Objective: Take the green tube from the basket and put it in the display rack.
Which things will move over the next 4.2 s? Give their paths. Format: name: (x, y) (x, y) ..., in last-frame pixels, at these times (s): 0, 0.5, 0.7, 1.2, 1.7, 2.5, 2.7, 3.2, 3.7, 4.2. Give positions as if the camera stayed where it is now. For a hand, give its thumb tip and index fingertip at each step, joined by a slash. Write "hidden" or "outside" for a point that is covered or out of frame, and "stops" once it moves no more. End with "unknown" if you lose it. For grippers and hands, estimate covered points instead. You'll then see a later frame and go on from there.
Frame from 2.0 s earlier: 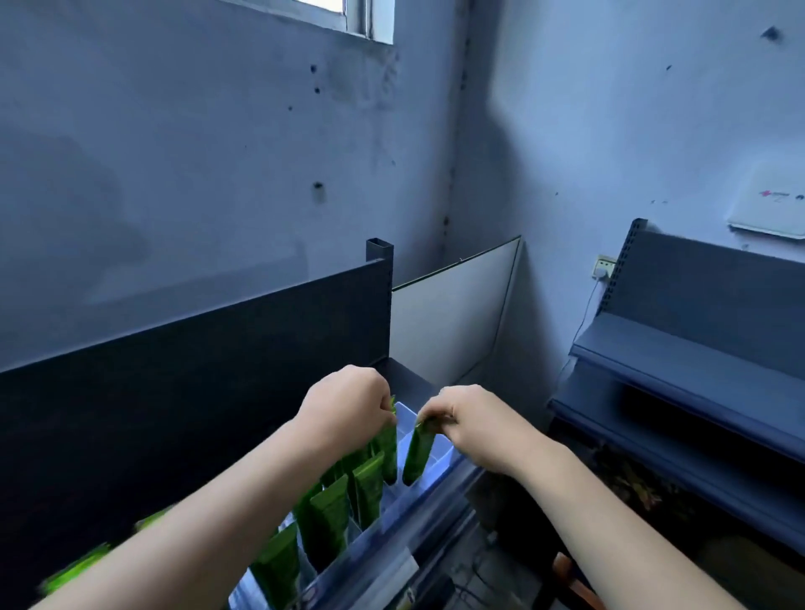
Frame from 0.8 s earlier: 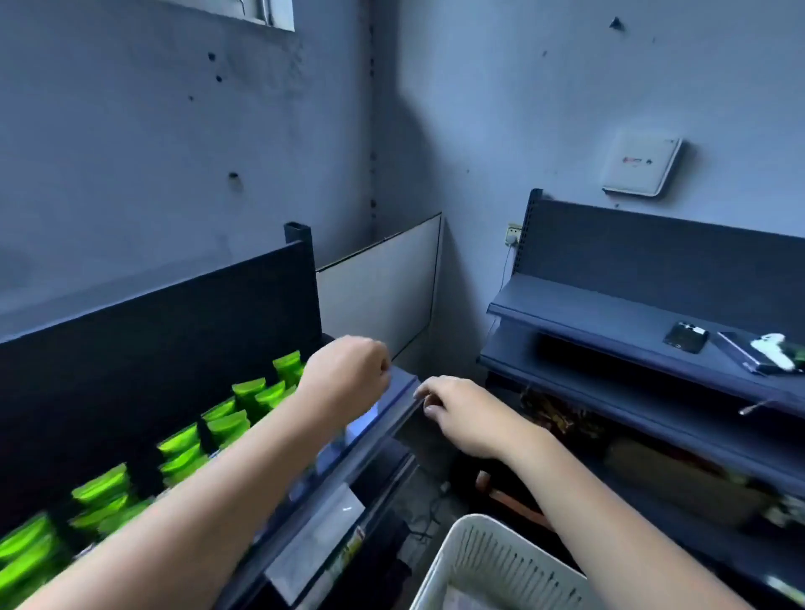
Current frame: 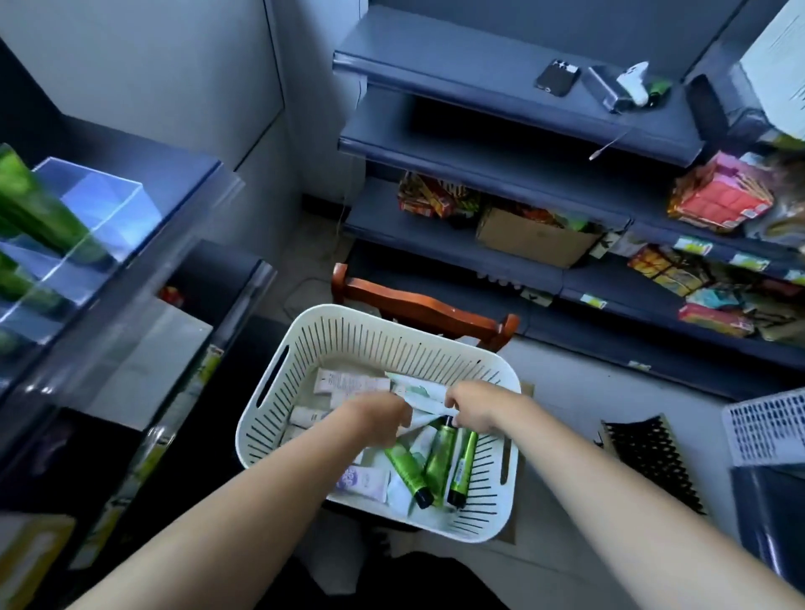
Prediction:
green tube: (407, 472) (407, 472) (396, 490) (393, 495) (348, 430) outside outside outside outside outside
green tube: (439, 459) (439, 459) (435, 474) (433, 418) (374, 380) outside outside outside outside outside
left hand: (386, 431)/(407, 425) (380, 473)/(420, 421) (381, 479)/(407, 431) (374, 466)/(382, 462) (341, 425)/(335, 425) outside outside outside outside outside
right hand: (457, 420)/(449, 403) (456, 466)/(440, 447) (453, 473)/(447, 437) (427, 406)/(450, 401) (385, 371)/(390, 375) outside outside (7, 101)/outside (19, 111)/(4, 124) (53, 119)/(52, 105)

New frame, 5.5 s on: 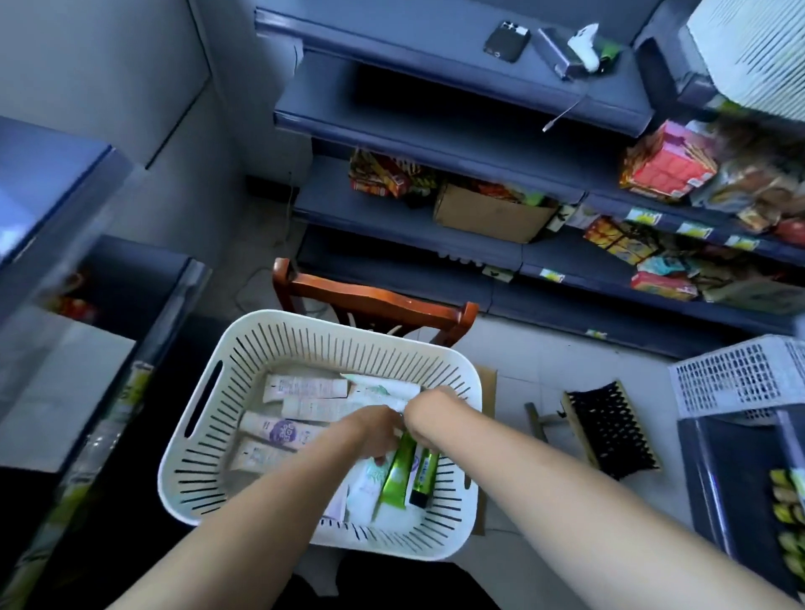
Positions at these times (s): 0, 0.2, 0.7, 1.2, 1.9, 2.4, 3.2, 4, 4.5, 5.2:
green tube: (399, 472) (399, 472) (393, 484) (353, 484) (194, 283) outside outside outside outside hidden
green tube: (425, 475) (425, 475) (426, 481) (417, 472) (287, 252) outside outside outside stops
white tube with purple label: (279, 430) (279, 430) (279, 430) (279, 430) (279, 430) (279, 430) (279, 430) (279, 430) (279, 430) (308, 438)
white tube: hidden hidden hidden hidden hidden hidden hidden hidden (327, 462) (349, 448)
left hand: (390, 443)/(399, 433) (404, 452)/(402, 449) (399, 456)/(406, 454) (366, 462)/(366, 428) (197, 347)/(205, 337) outside outside outside (186, 284)/(191, 293) (275, 436)/(286, 404)
right hand: (428, 445)/(429, 434) (432, 438)/(439, 436) (434, 445)/(426, 427) (431, 445)/(431, 430) (328, 245)/(360, 251) outside outside outside (298, 326)/(294, 326) (388, 419)/(375, 420)

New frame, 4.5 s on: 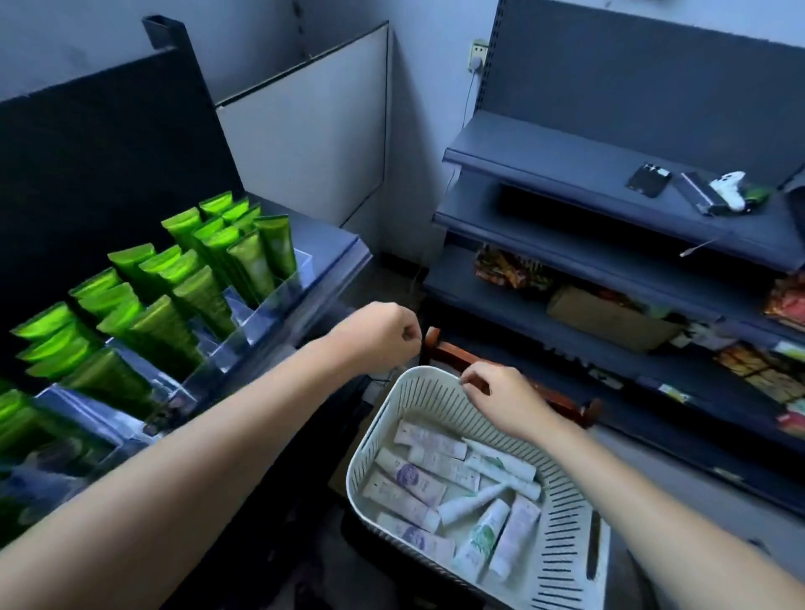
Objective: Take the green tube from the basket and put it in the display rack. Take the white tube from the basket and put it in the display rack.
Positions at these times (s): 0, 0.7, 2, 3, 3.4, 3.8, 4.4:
white tube with purple label: (410, 477) (421, 490) outside outside outside outside outside
left hand: (413, 339)/(411, 345) (404, 476)/(413, 451) unknown
right hand: (464, 385)/(459, 385) (503, 491)/(488, 489) unknown

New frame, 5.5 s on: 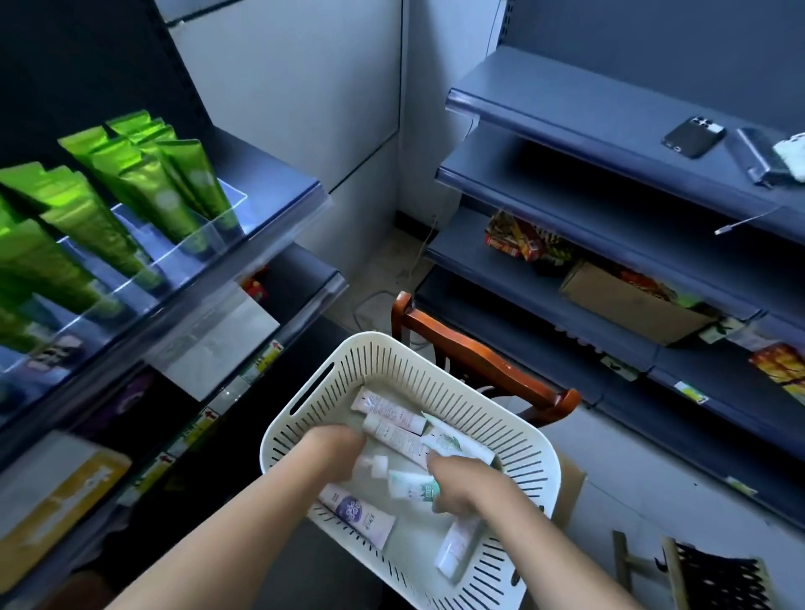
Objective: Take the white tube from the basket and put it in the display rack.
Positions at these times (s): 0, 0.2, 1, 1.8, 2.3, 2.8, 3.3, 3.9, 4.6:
pale pink tube: (362, 451) (370, 444) outside hidden hidden hidden hidden hidden hidden
white tube with green leaf label: (415, 487) (429, 452) outside hidden hidden hidden hidden hidden hidden
white tube with green leaf label: (458, 438) (458, 438) (458, 438) (458, 438) (458, 438) (458, 438) (458, 438) (458, 438) (433, 424)
right hand: (440, 501)/(434, 468) (444, 480)/(437, 460) outside unknown

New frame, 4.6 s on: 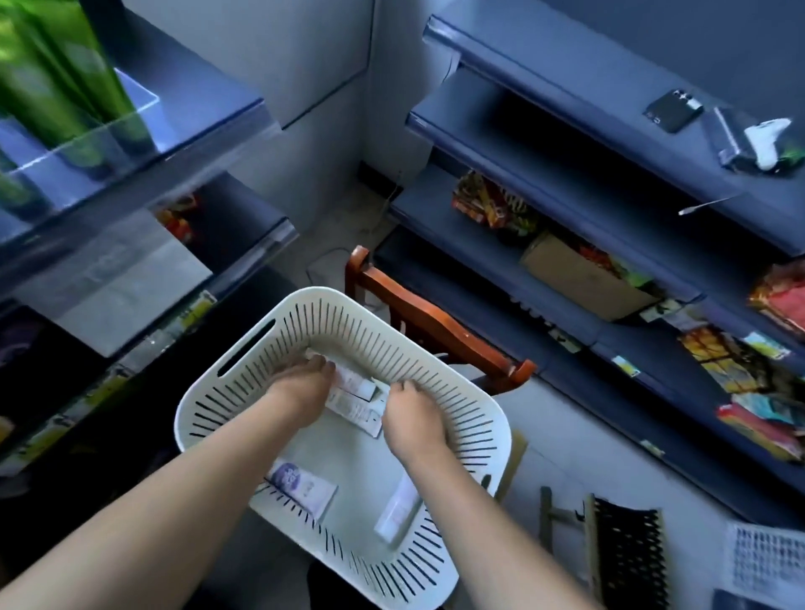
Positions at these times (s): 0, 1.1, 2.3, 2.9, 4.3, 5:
white tube with purple label: (345, 379) (326, 399) hidden hidden hidden hidden
white tube with green leaf label: (382, 390) (394, 405) hidden hidden hidden hidden
left hand: (307, 397)/(325, 368) (290, 419)/(300, 398) unknown
right hand: (401, 417)/(402, 389) (392, 393)/(397, 397) unknown

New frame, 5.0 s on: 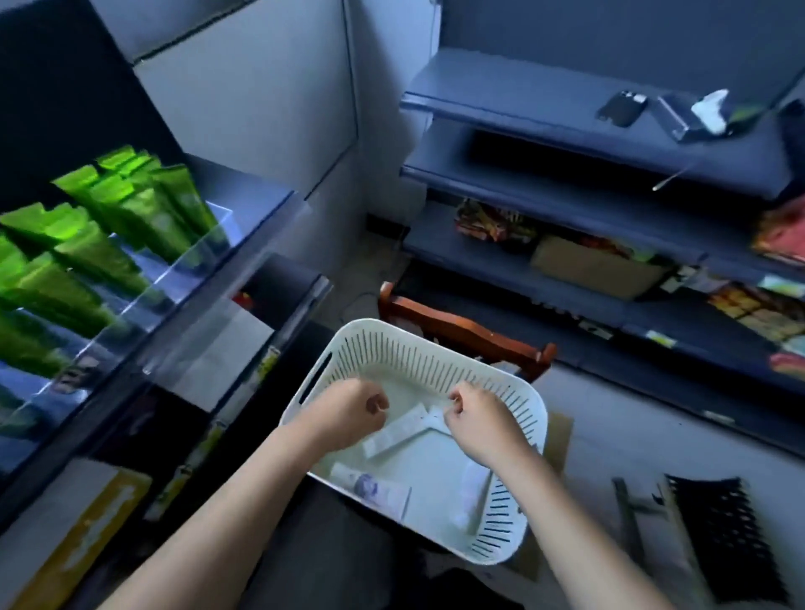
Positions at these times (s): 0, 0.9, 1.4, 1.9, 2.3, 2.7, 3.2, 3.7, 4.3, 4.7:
white tube with green leaf label: (396, 431) (398, 422) (287, 407) outside hidden hidden hidden hidden hidden hidden
white tube with green leaf label: (438, 421) (483, 436) (372, 374) outside hidden outside outside outside outside hidden
left hand: (379, 418)/(384, 410) (389, 441)/(379, 435) (262, 414)/(282, 425) outside unknown
right hand: (450, 407)/(451, 399) (450, 427)/(444, 419) (380, 344)/(386, 366) outside unknown

